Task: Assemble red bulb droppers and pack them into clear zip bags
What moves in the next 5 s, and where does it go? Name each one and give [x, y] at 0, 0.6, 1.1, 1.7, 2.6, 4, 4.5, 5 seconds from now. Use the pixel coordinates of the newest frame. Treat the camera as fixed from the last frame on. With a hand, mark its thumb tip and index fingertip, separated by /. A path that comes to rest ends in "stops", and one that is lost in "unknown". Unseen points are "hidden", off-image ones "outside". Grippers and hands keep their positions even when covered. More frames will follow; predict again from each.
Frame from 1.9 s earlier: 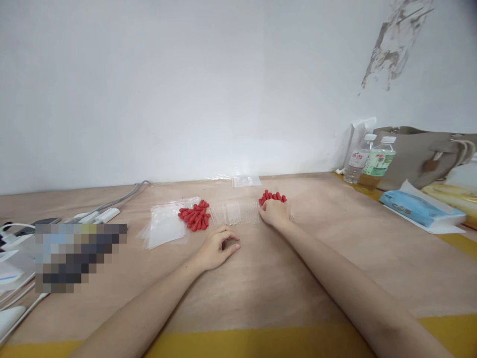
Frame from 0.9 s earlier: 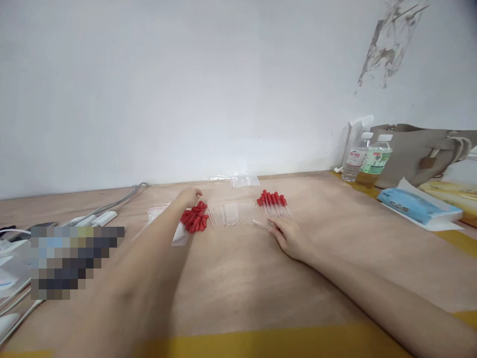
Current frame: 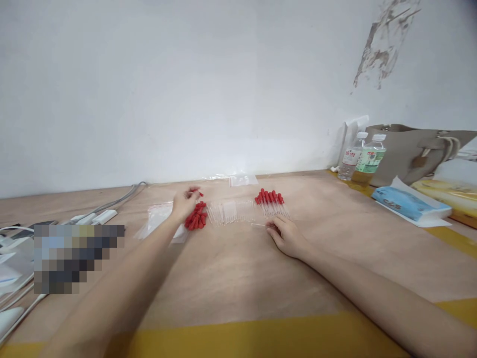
clear glass dropper tube: [260, 226] [250, 233] [249, 239] [250, 246] [267, 211] hidden hidden hidden
red rubber bulb: [198, 193] [235, 234] [235, 237] [238, 248] [259, 201] hidden hidden hidden
clear glass dropper tube: hidden hidden hidden hidden hidden [253, 202] [269, 222] [270, 215]
red rubber bulb: hidden hidden hidden hidden hidden hidden [203, 204] [215, 219]
left hand: [198, 194]/[199, 191] [237, 237]/[240, 234] [238, 239]/[240, 238] [243, 251]/[245, 251] [235, 241]/[238, 237] [211, 212]/[208, 217] [206, 205]/[202, 204] unknown
right hand: [271, 228]/[267, 229] [260, 234]/[256, 236] [256, 242]/[258, 248] [257, 244]/[255, 249] [272, 218]/[267, 215] [255, 204]/[257, 211] [273, 224]/[275, 225] [275, 221]/[271, 216]

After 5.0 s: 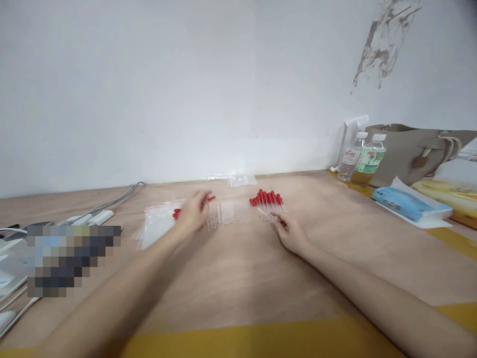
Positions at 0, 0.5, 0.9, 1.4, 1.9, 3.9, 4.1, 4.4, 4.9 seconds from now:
clear glass dropper tube: [268, 216] [254, 227] [249, 234] [249, 243] [248, 246] hidden hidden hidden hidden
red rubber bulb: [212, 220] [228, 241] [234, 237] [234, 244] [235, 248] hidden hidden hidden hidden
clear glass dropper tube: hidden hidden hidden hidden hidden [255, 200] [267, 201] [260, 212] [248, 234]
red rubber bulb: hidden hidden hidden hidden hidden hidden [198, 203] [216, 204] [235, 236]
right hand: [273, 221]/[269, 216] [264, 231]/[259, 231] [258, 239]/[253, 237] [257, 243]/[250, 243] [253, 245]/[257, 255] [255, 202]/[257, 208] [269, 206]/[271, 210] [264, 216]/[261, 212] [256, 238]/[251, 237]

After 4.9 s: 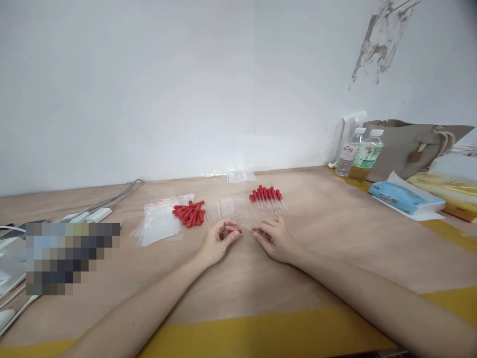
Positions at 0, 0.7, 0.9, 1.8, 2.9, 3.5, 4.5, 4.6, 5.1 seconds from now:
clear glass dropper tube: [249, 230] [248, 235] [247, 238] [248, 241] [282, 205] hidden hidden hidden hidden
red rubber bulb: [236, 232] [236, 233] [235, 235] [237, 242] [277, 194] hidden hidden hidden hidden
clear glass dropper tube: hidden hidden hidden hidden hidden [246, 206] [254, 222] [252, 223] [251, 224]
red rubber bulb: hidden hidden hidden hidden hidden hidden [202, 186] [201, 187] [232, 227]
left hand: [239, 232]/[236, 226] [240, 235]/[238, 234] [240, 237]/[239, 236] [243, 244]/[244, 242] [237, 238]/[239, 235] [231, 228]/[234, 230] [202, 191]/[209, 187] [200, 189]/[207, 184] [236, 232]/[230, 228]
right hand: [257, 233]/[252, 232] [253, 240]/[253, 242] [254, 241]/[252, 243] [252, 239]/[254, 245] [282, 199]/[280, 200] [251, 205]/[250, 207] [262, 225]/[255, 224] [261, 227]/[256, 226] [259, 228]/[255, 227]

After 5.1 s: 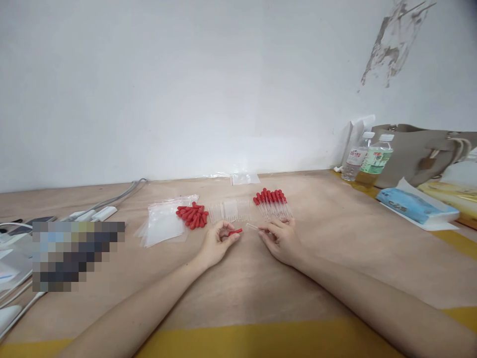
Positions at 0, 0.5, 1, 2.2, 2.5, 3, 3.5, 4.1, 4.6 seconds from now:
clear glass dropper tube: [255, 228] [253, 235] [250, 236] [252, 246] [252, 244] [256, 206] hidden hidden hidden
red rubber bulb: [236, 231] [239, 230] [238, 232] [239, 248] [237, 240] [251, 196] stops
clear glass dropper tube: hidden hidden hidden hidden hidden hidden [249, 210] [257, 207] [266, 221]
left hand: [239, 235]/[234, 231] [241, 233]/[242, 230] [242, 236]/[241, 235] [246, 250]/[248, 249] [240, 245]/[242, 233] [236, 242]/[236, 241] [235, 242]/[236, 241] [214, 213]/[211, 217] unknown
right hand: [263, 232]/[259, 231] [258, 237]/[254, 236] [256, 242]/[255, 243] [255, 245]/[259, 252] [258, 245]/[259, 252] [253, 202]/[256, 208] [251, 207]/[253, 209] [257, 205]/[260, 210] [275, 228]/[268, 226]

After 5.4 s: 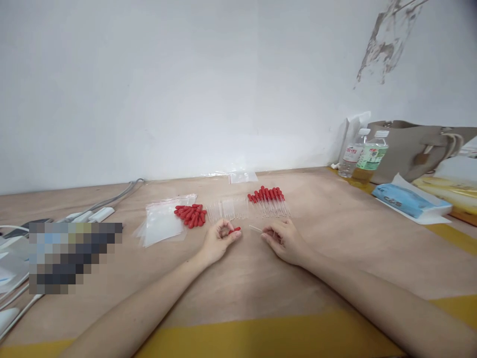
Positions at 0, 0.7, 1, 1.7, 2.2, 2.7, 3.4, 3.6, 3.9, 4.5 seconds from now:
clear glass dropper tube: [256, 230] [251, 236] [252, 242] [252, 246] [262, 208] [258, 206] hidden hidden hidden hidden
red rubber bulb: [235, 230] [238, 234] [240, 242] [239, 247] [254, 199] [253, 196] hidden hidden hidden hidden
clear glass dropper tube: hidden hidden hidden hidden hidden hidden [246, 205] [253, 202] [264, 214] [262, 223]
red rubber bulb: hidden hidden hidden hidden hidden hidden hidden hidden [195, 204] [228, 222]
left hand: [242, 234]/[233, 232] [243, 238]/[242, 236] [244, 245]/[246, 247] [246, 250]/[247, 248] [238, 243]/[239, 230] [239, 244]/[241, 242] [236, 237]/[237, 234] [212, 208]/[210, 210] [204, 197]/[196, 203] [228, 223]/[228, 216]
right hand: [265, 235]/[265, 236] [258, 241]/[258, 244] [260, 241]/[256, 243] [257, 243]/[262, 251] [265, 213]/[267, 220] [253, 200]/[259, 206] [249, 205]/[252, 208] [257, 207]/[259, 211] [273, 223]/[271, 221] [267, 227]/[260, 224]

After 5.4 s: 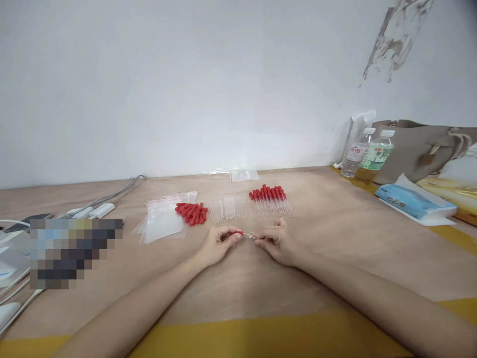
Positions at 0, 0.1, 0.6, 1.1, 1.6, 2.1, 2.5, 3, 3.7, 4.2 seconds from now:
clear glass dropper tube: [250, 236] [250, 239] [252, 243] [250, 244] [270, 194] hidden hidden hidden hidden hidden
red rubber bulb: [237, 233] [237, 237] [238, 244] [238, 244] [263, 184] [260, 189] hidden hidden hidden hidden
clear glass dropper tube: hidden hidden hidden hidden hidden hidden [247, 206] [267, 209] [266, 215] [264, 217]
red rubber bulb: hidden hidden hidden hidden hidden hidden hidden [183, 205] [187, 197] [186, 194]
left hand: [241, 236]/[243, 236] [242, 238]/[244, 238] [244, 247]/[246, 247] [245, 247]/[247, 247] [239, 244]/[241, 242] [239, 246]/[240, 249] [239, 245]/[239, 238] [191, 201]/[185, 202] [188, 198]/[186, 193] [186, 197]/[189, 193]
right hand: [257, 240]/[253, 241] [258, 241]/[253, 241] [259, 242]/[256, 246] [254, 242]/[257, 251] [267, 196]/[271, 204] [253, 198]/[259, 205] [249, 206]/[250, 208] [270, 213]/[269, 215] [274, 221]/[271, 222] [273, 222]/[271, 224]

